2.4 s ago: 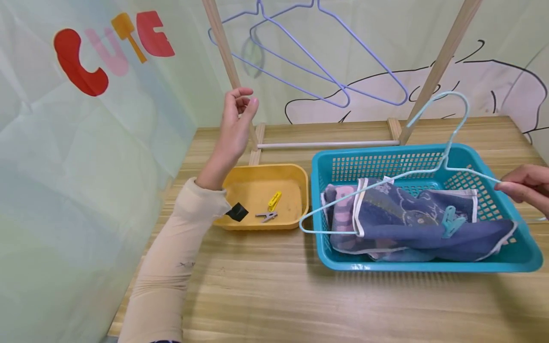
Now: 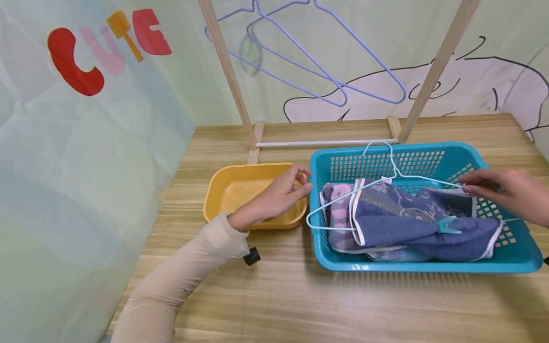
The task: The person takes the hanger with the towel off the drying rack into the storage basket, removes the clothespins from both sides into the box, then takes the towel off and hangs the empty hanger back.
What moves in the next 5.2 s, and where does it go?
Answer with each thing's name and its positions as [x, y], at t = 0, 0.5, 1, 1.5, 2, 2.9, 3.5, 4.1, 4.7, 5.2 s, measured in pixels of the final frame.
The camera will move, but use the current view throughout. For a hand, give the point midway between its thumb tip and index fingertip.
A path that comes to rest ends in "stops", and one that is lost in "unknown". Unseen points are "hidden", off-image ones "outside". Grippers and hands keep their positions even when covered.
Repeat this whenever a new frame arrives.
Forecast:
teal clothespin: [447, 226] [446, 229] [446, 229] [446, 229] [446, 229] hidden hidden [424, 201] [379, 185] [331, 176]
left hand: [301, 180] [302, 178] [306, 171] [359, 181] [430, 218] [443, 229] [443, 219] [412, 206] [370, 188] [323, 174]
right hand: [448, 186] [474, 171] [475, 176] stops

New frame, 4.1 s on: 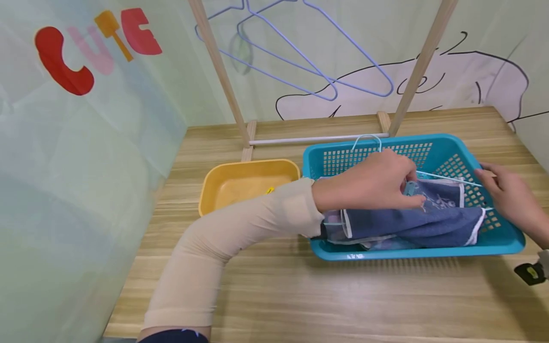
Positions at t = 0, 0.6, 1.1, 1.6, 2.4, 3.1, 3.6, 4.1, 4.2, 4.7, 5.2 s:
light turquoise wire hanger: [425, 174] [425, 174] [425, 174] [425, 174] [425, 174] [425, 174] [425, 174] [425, 174] [425, 174] [425, 174] [385, 172]
dark blue towel with white trim: [410, 219] [410, 219] [410, 219] [410, 219] [410, 219] [410, 219] [410, 219] [410, 219] [410, 219] [410, 219] [428, 217]
teal clothespin: [413, 190] [370, 176] [323, 169] [285, 174] [286, 208] [286, 208] [286, 208] [286, 208] hidden hidden hidden
left hand: [402, 196] [362, 180] [316, 168] [280, 172] [270, 178] [283, 174] [300, 177] [334, 188] [345, 190] [394, 210] [412, 223]
right hand: [463, 168] [463, 168] [463, 168] [464, 167] [463, 168] [464, 168] [464, 168] [466, 165] [461, 167] [448, 179] [446, 181]

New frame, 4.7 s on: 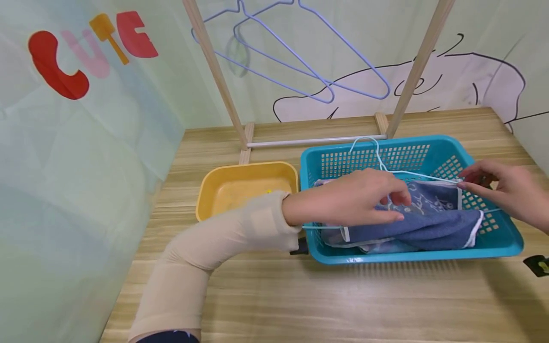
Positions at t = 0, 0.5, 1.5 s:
dark blue towel with white trim: [412, 219] [426, 221] [434, 224]
left hand: [392, 212] [411, 225] [417, 212]

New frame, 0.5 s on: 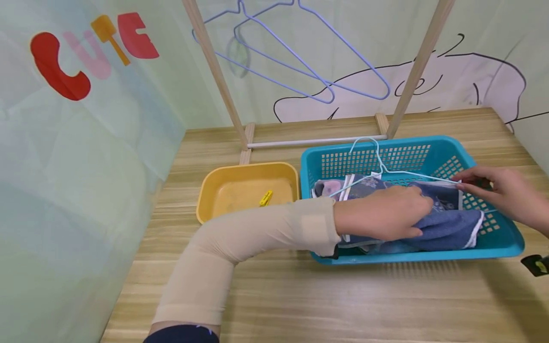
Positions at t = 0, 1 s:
left hand: [411, 226] [418, 212]

